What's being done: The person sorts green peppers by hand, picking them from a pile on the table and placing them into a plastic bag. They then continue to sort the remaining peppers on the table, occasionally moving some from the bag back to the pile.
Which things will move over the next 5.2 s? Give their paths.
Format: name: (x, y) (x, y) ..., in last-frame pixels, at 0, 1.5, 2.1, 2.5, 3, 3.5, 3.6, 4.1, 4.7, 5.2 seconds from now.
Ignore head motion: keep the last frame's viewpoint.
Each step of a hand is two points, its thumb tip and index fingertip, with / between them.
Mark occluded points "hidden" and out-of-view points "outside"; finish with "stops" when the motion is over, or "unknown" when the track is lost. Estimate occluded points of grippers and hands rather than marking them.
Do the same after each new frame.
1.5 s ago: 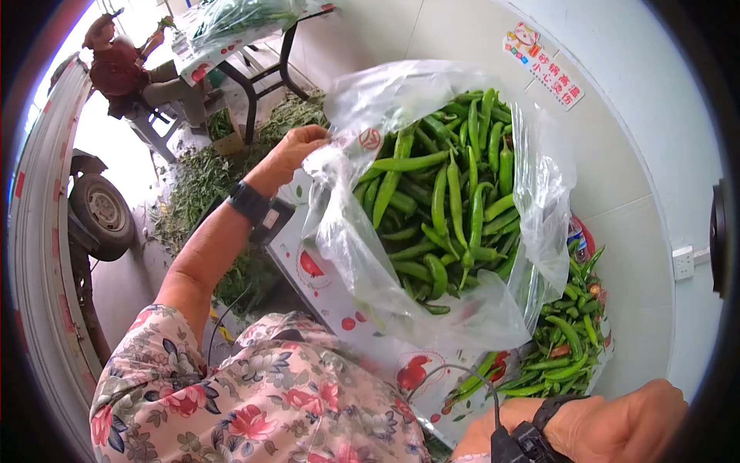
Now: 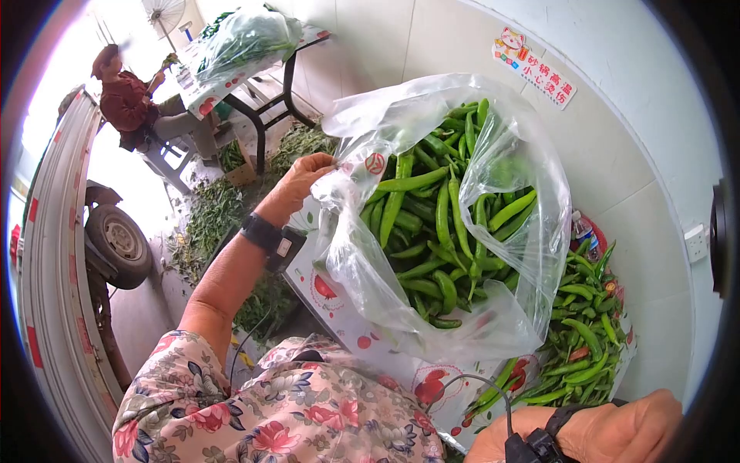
clear plastic bag of green peppers: (445, 218) (446, 218) (445, 221) (447, 217) (448, 213) (451, 231) (455, 233) (464, 247) (464, 251) (469, 246)
pair of long green peppers: (495, 388) (495, 388) (495, 388) (495, 388) (495, 388) (495, 388) (495, 388) (498, 385) (501, 382) (494, 363)
left hand: (337, 166)/(343, 167) (341, 166)/(345, 168) (338, 164)/(339, 154) (357, 168)/(359, 177) (307, 153)/(325, 155) (319, 163)/(324, 152) (317, 158)/(320, 142) (354, 215)/(373, 209) (367, 259)/(378, 244) (366, 256)/(375, 242)
right hand: outside outside/(646, 423) (518, 360)/(537, 265) (346, 274)/(345, 221) (475, 242)/(478, 192) (548, 311)/(536, 310) (553, 324)/(544, 323) (489, 345)/(498, 341) (499, 397)/(511, 389) (480, 380)/(508, 369)

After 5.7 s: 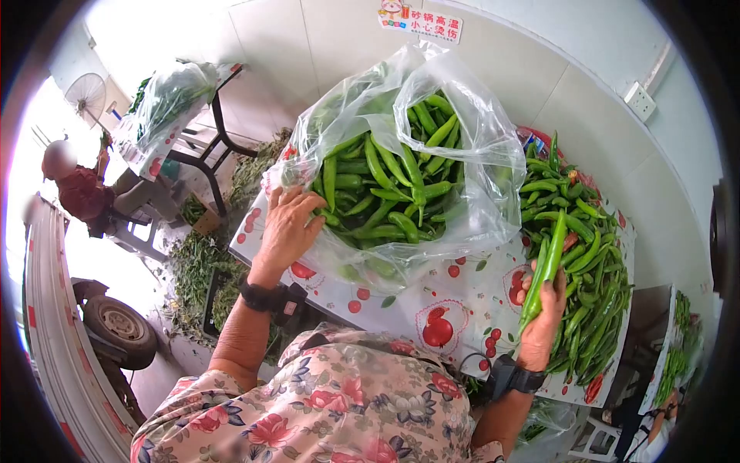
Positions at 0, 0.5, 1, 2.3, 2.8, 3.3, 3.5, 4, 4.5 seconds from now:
clear plastic bag of green peppers: (395, 171) (395, 169) (407, 165) (412, 172) stops
pair of long green peppers: (546, 266) (378, 203) (363, 206) (363, 206) (363, 206) hidden hidden hidden hidden
thick green peppers: hidden hidden hidden (526, 249) (427, 204) (392, 197) stops
right hand: (537, 284)/(543, 258) (412, 192)/(417, 163) (536, 236)/(543, 219) (536, 259)/(541, 246) (462, 228)/(466, 200) (537, 200)/(544, 184) (517, 184)/(526, 164) (486, 178)/(489, 172) (501, 243)/(497, 243)

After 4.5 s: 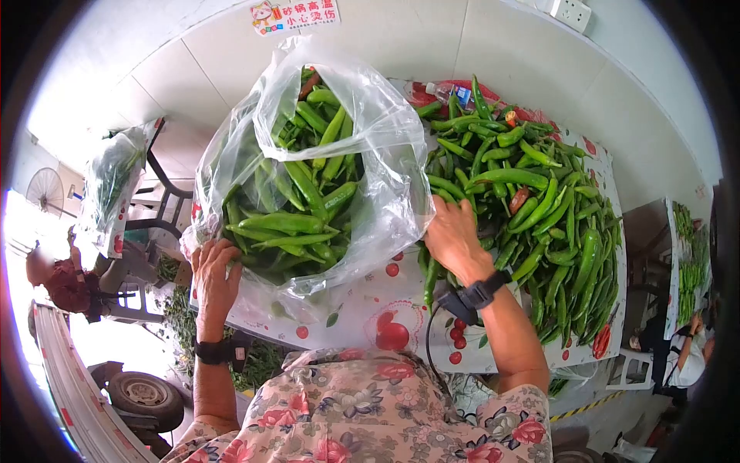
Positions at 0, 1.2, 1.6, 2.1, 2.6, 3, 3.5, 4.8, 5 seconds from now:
clear plastic bag of green peppers: (310, 185) (315, 183) (304, 183) (298, 185) (295, 189) (302, 192) (302, 194) (303, 189) (304, 188)
light green pepper: hidden hidden hidden hidden (452, 257) (462, 286) (447, 288) (350, 222) (350, 222)
left hand: (236, 266)/(234, 253) (319, 295)/(324, 267) (280, 266)/(283, 263) (284, 271)/(291, 265) (294, 279)/(300, 271) (314, 290)/(319, 282) (332, 305)/(333, 298) (338, 303)/(349, 290) (337, 302)/(349, 289)
right hand: (434, 227)/(430, 226) (419, 264)/(413, 248) (426, 285)/(426, 276) (460, 257)/(461, 245) (463, 267)/(463, 253) (480, 292)/(471, 273) (468, 288)/(457, 271) (450, 236)/(455, 208) (453, 252)/(452, 223)

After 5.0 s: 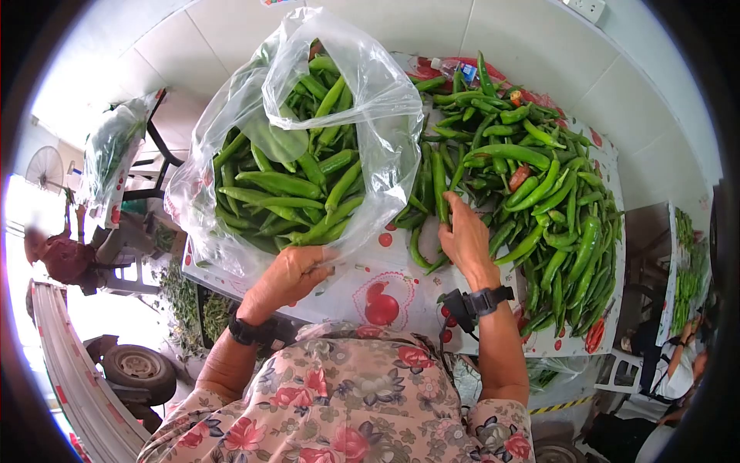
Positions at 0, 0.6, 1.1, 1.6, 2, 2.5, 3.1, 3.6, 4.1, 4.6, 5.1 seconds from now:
clear plastic bag of green peppers: (298, 150) (297, 148) (296, 147) (297, 148) (297, 147) (298, 149) (297, 150) (298, 154) (298, 154) (277, 157) (285, 151)
bunch of long green peppers: (439, 183) (427, 213) (427, 213) (427, 213) (427, 213) (427, 213) (430, 203) (451, 187) (501, 192) (362, 186) (297, 212)
left hand: (326, 268)/(339, 256) (332, 272)/(340, 258) (332, 269)/(336, 257) (328, 274)/(337, 259) (328, 273)/(337, 260) (331, 272)/(339, 262) (331, 274)/(341, 268) (330, 274)/(337, 269) (335, 278)/(339, 261) (322, 282)/(328, 257) (258, 232)/(258, 226)
right hand: (448, 225)/(449, 195) (441, 177)/(437, 160) (445, 148)/(440, 141) (452, 191)/(453, 177) (444, 195)/(443, 171) (452, 206)/(456, 186) (429, 221)/(442, 178) (449, 213)/(454, 186) (512, 227)/(499, 193) (398, 242)/(370, 180) (327, 242)/(296, 205)

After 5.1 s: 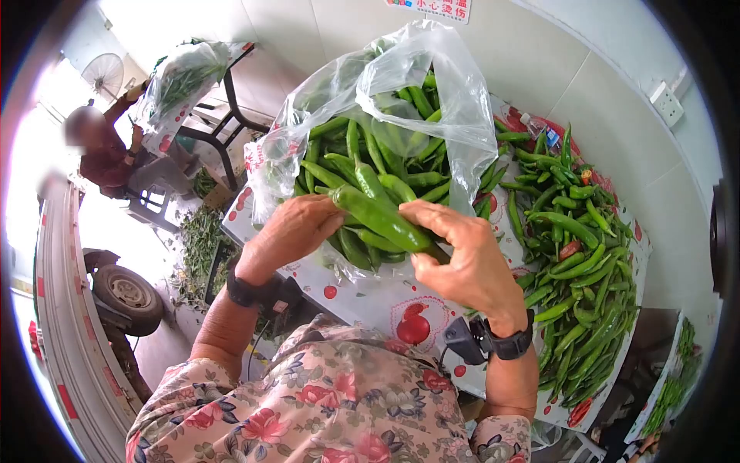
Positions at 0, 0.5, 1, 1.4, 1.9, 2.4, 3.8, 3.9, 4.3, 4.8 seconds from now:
bunch of long green peppers: (379, 214) (360, 164) (377, 162) (377, 162) (377, 162) (377, 162) (377, 162) (377, 162) (377, 162) hidden
few long green peppers: hidden hidden hidden hidden hidden (495, 197) (539, 243) (537, 249) (547, 244) (402, 201)
left hand: (340, 219)/(339, 213) (361, 166)/(350, 143) (342, 107)/(341, 103) (366, 159)/(364, 116) (368, 162)/(369, 121) (370, 163)/(371, 123) (368, 171)/(380, 134) (364, 173)/(378, 141) (399, 242)/(409, 225) (404, 201)/(417, 187)
right hand: (425, 256)/(407, 211) (388, 188)/(381, 158) (540, 210)/(540, 198) (474, 211)/(478, 188) (467, 201)/(466, 191) (502, 214)/(507, 204) (532, 266)/(547, 243) (530, 276)/(545, 254) (525, 280)/(547, 254) (431, 287)/(446, 240)

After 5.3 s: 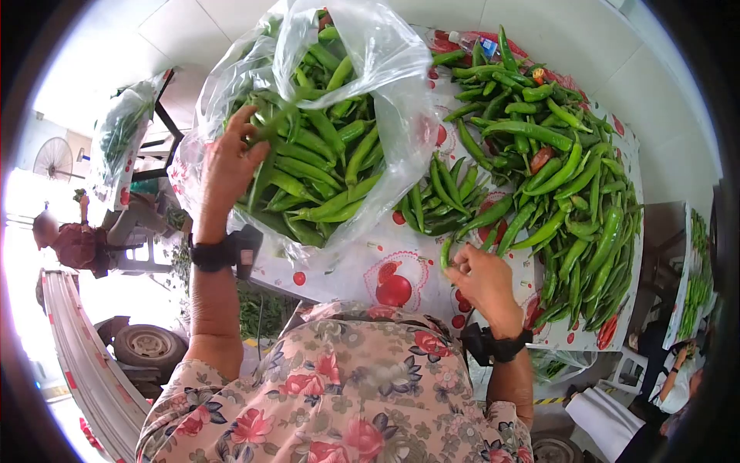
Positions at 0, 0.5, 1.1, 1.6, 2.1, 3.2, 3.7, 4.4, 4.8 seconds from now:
few long green peppers: (268, 133) (284, 127) (282, 132) (280, 129) (282, 129) (271, 139) (259, 132) (311, 137) (311, 137)
handful of short green peppers: hidden hidden (489, 238) (481, 209) (462, 225) (476, 219) (411, 228) (292, 159) (292, 159)
left hand: (261, 145)/(253, 114) (266, 164)/(262, 137) (266, 175)/(260, 142) (267, 174)/(260, 139) (268, 175)/(260, 140) (267, 187)/(263, 156) (270, 192)/(263, 163) (268, 188)/(269, 168) (328, 232)/(336, 205)
right hand: (449, 270)/(460, 260) (442, 273)/(447, 263) (490, 245)/(498, 227) (492, 221)/(495, 197) (468, 238)/(473, 212) (479, 231)/(484, 214) (388, 213)/(385, 175) (479, 196)/(482, 177) (429, 191)/(433, 161)

